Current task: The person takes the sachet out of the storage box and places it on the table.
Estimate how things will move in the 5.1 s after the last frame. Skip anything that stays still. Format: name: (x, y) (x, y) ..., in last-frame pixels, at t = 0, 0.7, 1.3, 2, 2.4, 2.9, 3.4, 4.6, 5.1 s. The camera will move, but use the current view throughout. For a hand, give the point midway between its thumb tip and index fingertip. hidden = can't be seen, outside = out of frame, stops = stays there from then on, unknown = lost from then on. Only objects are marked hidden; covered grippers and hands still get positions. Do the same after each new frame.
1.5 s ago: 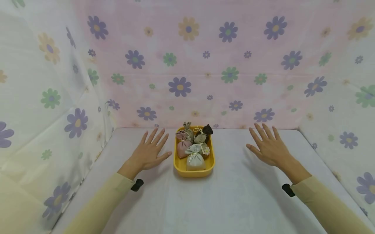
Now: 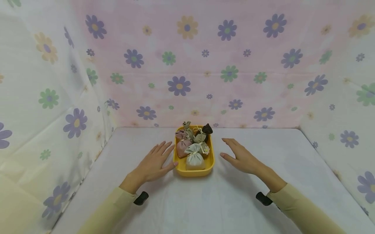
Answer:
pale mint-white sachet: (195, 158) (195, 158) (195, 158) (194, 159) (195, 159) (201, 153) (210, 147) (237, 136) (244, 135)
right hand: (217, 146) (203, 149) (193, 152) (191, 157) (192, 157) (199, 150) (209, 144) (235, 131) (243, 130)

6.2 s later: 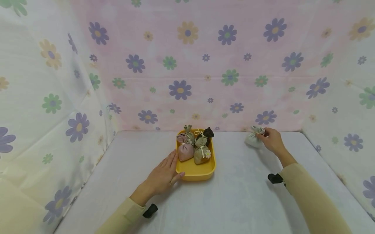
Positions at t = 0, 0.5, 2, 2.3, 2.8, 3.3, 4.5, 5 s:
right hand: (254, 135) (255, 135) (237, 147) (228, 148) (212, 149) (200, 148) (197, 148) (201, 145)

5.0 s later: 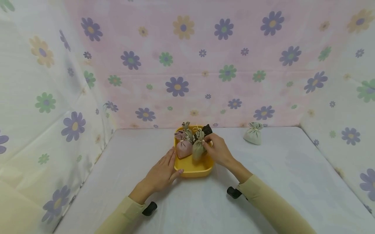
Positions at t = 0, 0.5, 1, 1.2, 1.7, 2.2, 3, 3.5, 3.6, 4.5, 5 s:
olive-tan sachet: (199, 148) (211, 140) (225, 135) stops
right hand: (199, 142) (212, 134) (226, 130) (229, 128) (230, 127) (230, 128) (231, 130) (229, 133) (226, 134) (195, 141) (184, 142)

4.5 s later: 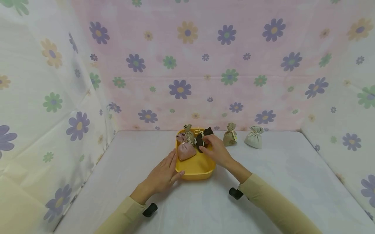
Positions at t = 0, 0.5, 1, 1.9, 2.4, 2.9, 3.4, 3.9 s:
pink sachet: (186, 150) (186, 150) (185, 150) (185, 149) (190, 144) (201, 140) (216, 139) (228, 141)
right hand: (197, 143) (186, 144) (182, 144) (183, 145) (188, 141) (199, 137) (215, 137) (226, 139)

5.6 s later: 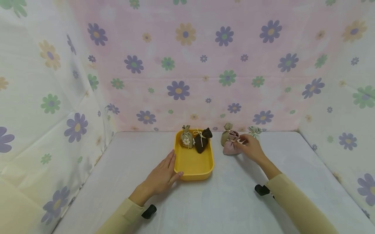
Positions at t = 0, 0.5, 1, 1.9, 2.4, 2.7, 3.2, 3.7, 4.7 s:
dark brown sachet: (202, 142) (202, 142) (202, 142) (199, 139) (200, 138) (200, 139) (201, 137) (204, 138) (218, 139)
right hand: (232, 141) (232, 144) (216, 146) (199, 137) (197, 136) (199, 136) (200, 134) (202, 134) (219, 135)

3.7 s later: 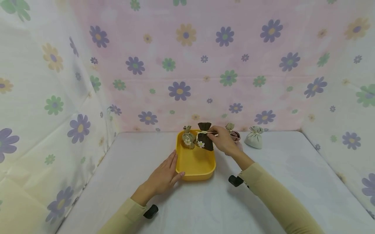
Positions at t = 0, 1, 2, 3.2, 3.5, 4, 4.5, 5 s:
dark brown sachet: (204, 138) (219, 139) (238, 147) (256, 149) stops
right hand: (203, 134) (221, 135) (241, 143) (258, 146) (258, 147) (263, 148) (266, 151) (250, 150)

